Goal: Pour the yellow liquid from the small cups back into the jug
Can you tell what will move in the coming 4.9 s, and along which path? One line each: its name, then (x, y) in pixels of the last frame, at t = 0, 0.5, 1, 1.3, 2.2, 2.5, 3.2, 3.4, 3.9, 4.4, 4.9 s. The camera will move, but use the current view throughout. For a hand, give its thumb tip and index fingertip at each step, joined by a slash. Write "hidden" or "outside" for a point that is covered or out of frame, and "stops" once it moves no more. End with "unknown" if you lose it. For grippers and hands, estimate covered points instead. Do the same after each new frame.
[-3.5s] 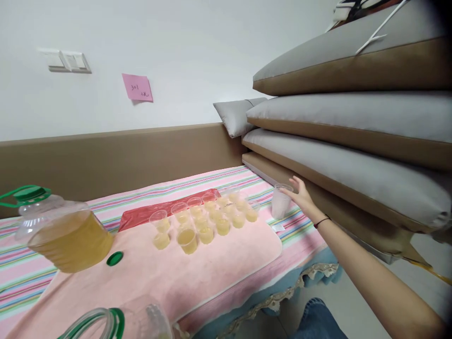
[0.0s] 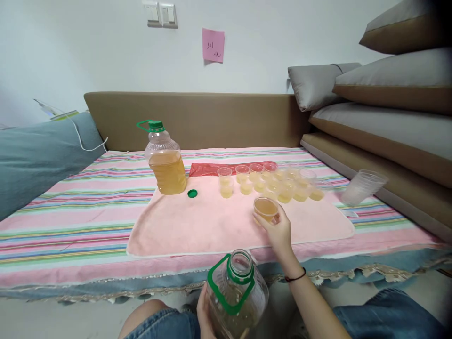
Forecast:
open plastic jug with green handle: (238, 297) (249, 298) (253, 300) (253, 298) (255, 300) (255, 300) (256, 302) stops
small clear plastic cup: (266, 210) (284, 241) (291, 252) (294, 252) (294, 258) (294, 259) (294, 260) (294, 261) stops
left hand: (249, 324)/(205, 282) (256, 327)/(217, 286) (259, 327)/(221, 285) (258, 330)/(220, 286) (260, 332)/(223, 286) (261, 332)/(224, 285) (262, 336)/(224, 286) (262, 335)/(224, 286) (262, 338)/(223, 287) stops
right hand: (255, 213)/(266, 201) (272, 253)/(278, 224) (279, 261)/(283, 233) (282, 264)/(286, 234) (283, 276)/(287, 238) (284, 280)/(286, 240) (287, 278)/(285, 238) (287, 276)/(285, 240) (288, 273)/(281, 239) (288, 270)/(278, 241) (290, 268)/(276, 243)

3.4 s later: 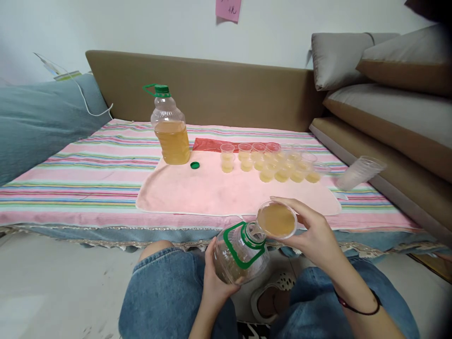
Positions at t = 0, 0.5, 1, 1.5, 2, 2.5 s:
small clear plastic cup: (276, 220) (274, 220) (274, 219) (273, 220) (271, 221) (268, 227)
right hand: (268, 229)/(271, 202) (269, 226)/(268, 201) (269, 223)/(265, 201) (271, 222)/(262, 201) (270, 221)/(258, 203) (269, 219)/(251, 212)

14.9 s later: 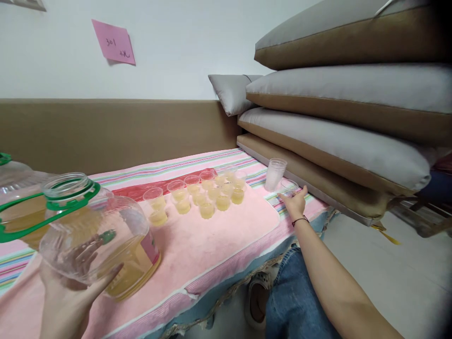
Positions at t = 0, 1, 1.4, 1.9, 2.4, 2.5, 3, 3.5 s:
small clear plastic cup: (238, 192) (244, 191) (243, 186) (235, 186) (231, 187) (230, 188) (235, 184) (213, 196)
left hand: (126, 264)/(77, 226) (127, 264)/(75, 235) (124, 267)/(71, 238) (123, 267)/(71, 241) (123, 268)/(71, 242) stops
right hand: (278, 194)/(305, 186) (236, 195)/(244, 183) (236, 192)/(241, 177) (238, 192)/(236, 177) (238, 192)/(229, 178) (238, 192)/(228, 178) (233, 190)/(235, 174) (218, 194)/(206, 189)

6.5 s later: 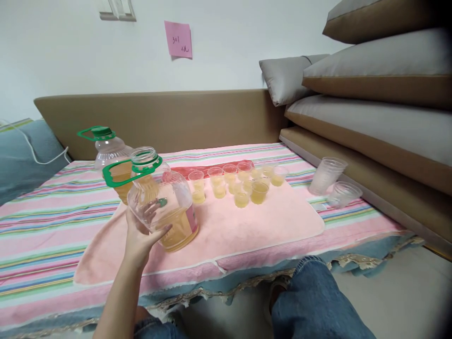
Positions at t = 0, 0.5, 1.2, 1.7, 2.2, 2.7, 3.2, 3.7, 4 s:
open plastic jug with green handle: (162, 202) (163, 202) (163, 205) (164, 206) (176, 248) (213, 299) (216, 304) stops
small clear plastic cup: (259, 191) (259, 191) (259, 190) (260, 193) (276, 191) (286, 256) (255, 300) (248, 296) (243, 294)
left hand: (174, 226)/(141, 195) (174, 225)/(142, 195) (172, 224)/(142, 197) (171, 227)/(138, 197) (177, 281)/(152, 227) (200, 330)/(187, 252) (207, 336)/(195, 259) outside/(196, 263) outside/(196, 265)

